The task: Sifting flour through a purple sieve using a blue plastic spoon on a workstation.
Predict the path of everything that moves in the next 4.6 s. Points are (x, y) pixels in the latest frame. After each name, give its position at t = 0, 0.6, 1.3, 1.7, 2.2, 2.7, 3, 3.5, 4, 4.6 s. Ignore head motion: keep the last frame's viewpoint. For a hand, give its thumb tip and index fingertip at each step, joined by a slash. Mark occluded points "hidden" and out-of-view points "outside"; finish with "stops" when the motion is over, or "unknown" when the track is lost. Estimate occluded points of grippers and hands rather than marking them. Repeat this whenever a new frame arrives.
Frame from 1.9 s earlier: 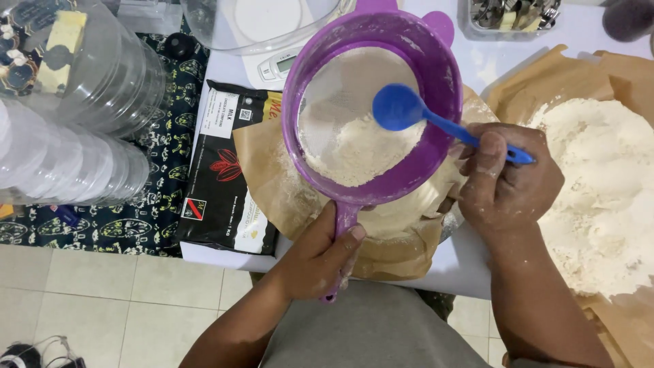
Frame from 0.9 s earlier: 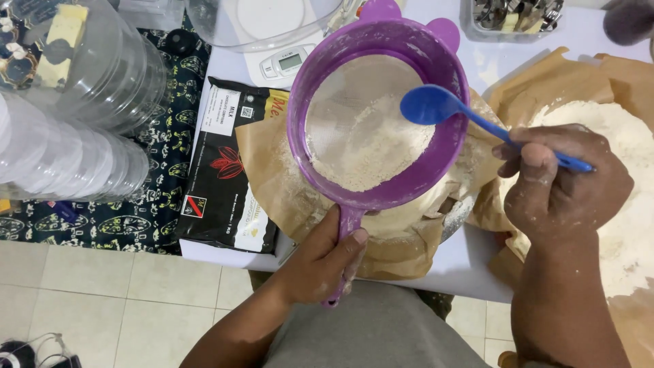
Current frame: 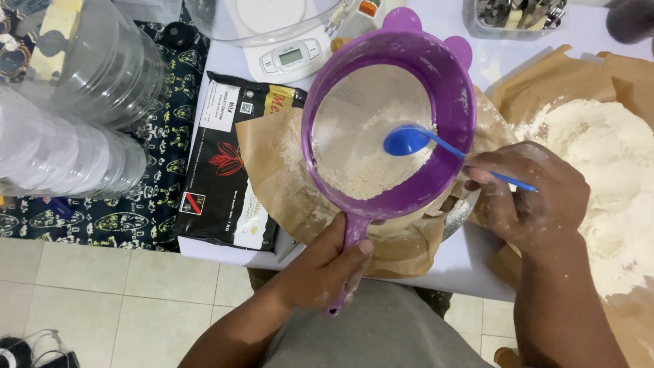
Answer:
purple plastic sieve: (383, 129) (383, 135) (387, 138) (392, 144) (395, 147) (400, 160) (401, 157) (400, 149) (400, 157) (394, 148)
blue plastic spoon: (450, 149) (471, 120) (472, 154) (488, 161) (502, 124) (457, 129) (473, 122) (497, 154) (477, 150) (458, 178)
left hand: (370, 245)/(375, 239) (369, 243)/(368, 247) (366, 241)/(383, 225) (371, 246)/(389, 212) (376, 251)/(394, 227) (383, 263)/(392, 258) (382, 257)/(388, 260) (385, 248)/(380, 261) (385, 256)/(374, 278) (382, 249)/(376, 263)
right hand: (493, 173)/(477, 166) (506, 128)/(496, 133) (501, 165)/(504, 160) (527, 159)/(523, 165) (556, 142)/(544, 131) (489, 130)/(473, 153) (504, 127)/(504, 174) (546, 164)/(530, 160) (520, 151)/(502, 158) (517, 183)/(503, 184)

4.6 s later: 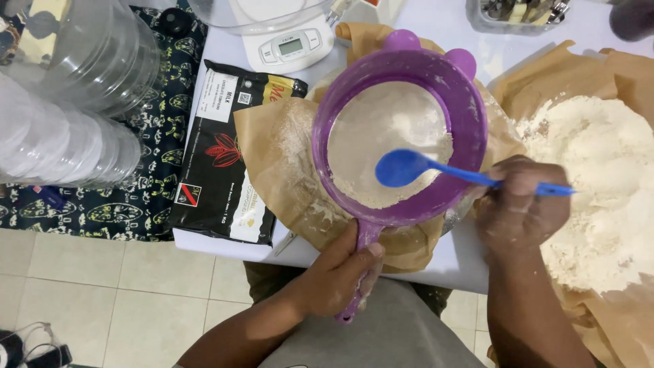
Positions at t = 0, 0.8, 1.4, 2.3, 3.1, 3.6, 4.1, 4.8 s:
blue plastic spoon: (460, 174) (442, 201) (427, 190) (414, 180) (485, 143) (476, 167) (409, 194) (451, 170)
left hand: (381, 245)/(375, 260) (386, 247)/(385, 254) (384, 243)/(390, 241) (390, 247)/(395, 245) (392, 243)/(394, 248) (395, 247)/(383, 255) (394, 247)/(390, 252) (389, 251)/(381, 259)
right hand: (521, 179)/(506, 180) (474, 224)/(470, 219) (445, 223)/(443, 207) (438, 197)/(451, 206) (524, 163)/(517, 158) (514, 195)/(486, 196) (445, 191)/(426, 193) (500, 182)/(478, 174)

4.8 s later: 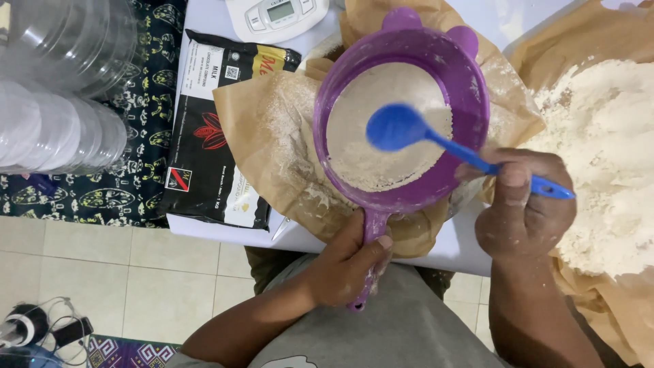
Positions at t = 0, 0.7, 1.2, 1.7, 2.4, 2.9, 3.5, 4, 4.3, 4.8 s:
purple plastic sieve: (396, 125) (378, 117) (370, 115) (381, 112) (388, 111) (393, 116) (403, 117) (396, 112) (391, 106) (399, 105)
blue plastic spoon: (458, 151) (396, 157) (423, 156) (441, 166) (414, 187) (412, 158) (406, 164) (467, 126) (474, 127) (433, 153)
left hand: (388, 238)/(380, 247) (379, 234)/(374, 239) (373, 231)/(370, 235) (378, 233)/(376, 241) (381, 231)/(373, 252) (384, 225)/(381, 232) (394, 231)/(405, 204) (375, 219)/(397, 208) (373, 216)/(385, 216) (384, 224)/(392, 219)
right hand: (513, 166)/(487, 156) (423, 186)/(410, 176) (456, 178)/(437, 171) (490, 194)/(463, 177) (458, 208)/(437, 199) (438, 181)/(437, 169) (442, 176)/(437, 167) (508, 146)/(487, 144) (512, 144)/(493, 137) (478, 159)/(465, 157)

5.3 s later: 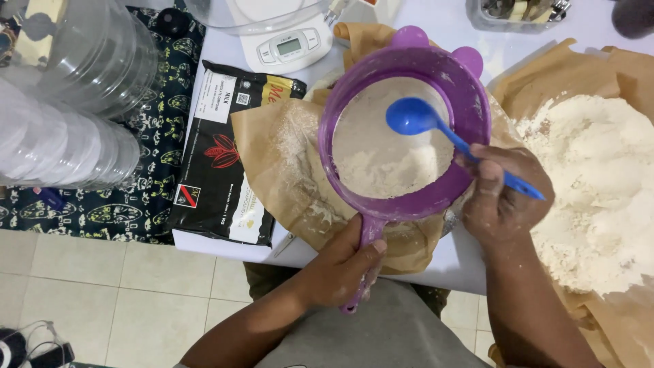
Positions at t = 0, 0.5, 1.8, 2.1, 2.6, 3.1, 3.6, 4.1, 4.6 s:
purple plastic sieve: (401, 136) (384, 126) (383, 121) (387, 124) (393, 136) (390, 137) (394, 144) (381, 143) (394, 153)
blue plastic spoon: (456, 140) (497, 136) (446, 154) (454, 148) (418, 170) (473, 107) (507, 124) (549, 136) (550, 137)
left hand: (384, 241)/(383, 244) (384, 245)/(365, 254) (379, 233)/(390, 209) (387, 235)/(378, 240) (397, 239)/(396, 235) (387, 234)/(394, 226) (377, 245)/(368, 260) (358, 255)/(366, 245) (356, 254)/(367, 244)
right hand: (494, 161)/(476, 154) (551, 179)/(535, 158) (483, 194)/(460, 179) (472, 177)/(455, 177) (447, 146)/(423, 166) (530, 121)/(501, 129) (557, 160)/(534, 142) (618, 186)/(590, 159) (620, 183)/(593, 165)

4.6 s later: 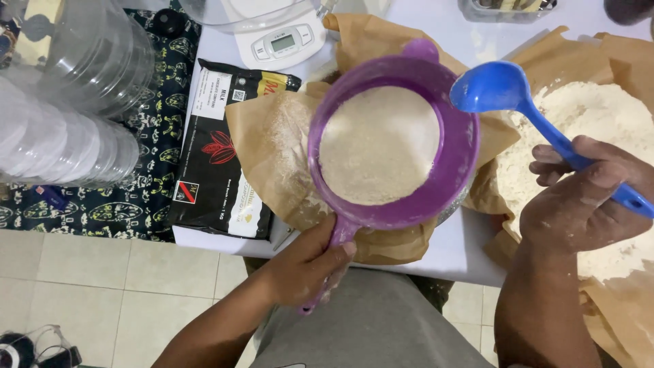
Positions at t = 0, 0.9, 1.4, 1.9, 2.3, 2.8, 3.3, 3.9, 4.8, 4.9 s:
purple plastic sieve: (389, 145) (391, 143) (374, 125) (360, 113) (366, 111) (366, 119) (379, 135) (365, 125) (401, 110) (407, 113)
blue plastic spoon: (542, 124) (546, 128) (554, 128) (553, 129) (557, 132) (554, 135) (555, 134) (551, 138) (501, 151) (496, 155)
left hand: (353, 247)/(365, 237) (348, 241)/(358, 230) (341, 230)/(351, 224) (337, 226)/(352, 191) (334, 225)/(345, 217) (338, 229)/(350, 215) (336, 236)/(343, 234) (332, 230)/(349, 203) (342, 236)/(333, 226) (345, 236)/(333, 228)
right hand: (611, 166)/(586, 150) (623, 169)/(589, 151) (637, 179)/(602, 156) (635, 179)/(603, 158) (640, 180)/(603, 159) (638, 175)/(599, 157) (638, 178)/(600, 157) (633, 178)/(595, 161) (534, 186)/(515, 169) (512, 183)/(506, 170)

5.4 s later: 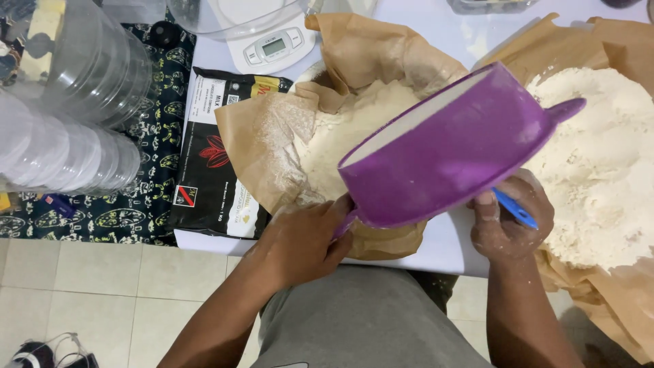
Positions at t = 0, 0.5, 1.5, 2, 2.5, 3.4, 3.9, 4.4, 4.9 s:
purple plastic sieve: (445, 148) (438, 134) (281, 62) (307, 63) (329, 73) (363, 103) (368, 108) (372, 115) (375, 118)
blue plastic spoon: (511, 206) (528, 214) (434, 140) (539, 145) (642, 122) (567, 106) (564, 127) (573, 145) (576, 160)
left hand: (347, 236)/(354, 197) (340, 221)/(341, 190) (293, 200)/(294, 208) (308, 197)/(304, 202) (321, 202)/(306, 213) (338, 215)/(340, 217) (343, 218)/(335, 226) (346, 221)/(342, 227) (349, 222)/(351, 224)
right hand: (485, 193)/(481, 182) (508, 202)/(504, 194) (470, 143)/(464, 137) (599, 157)/(580, 154) outside (606, 112)/(588, 112) (603, 127)/(583, 130) (617, 136)/(599, 145) (620, 140)/(600, 154)

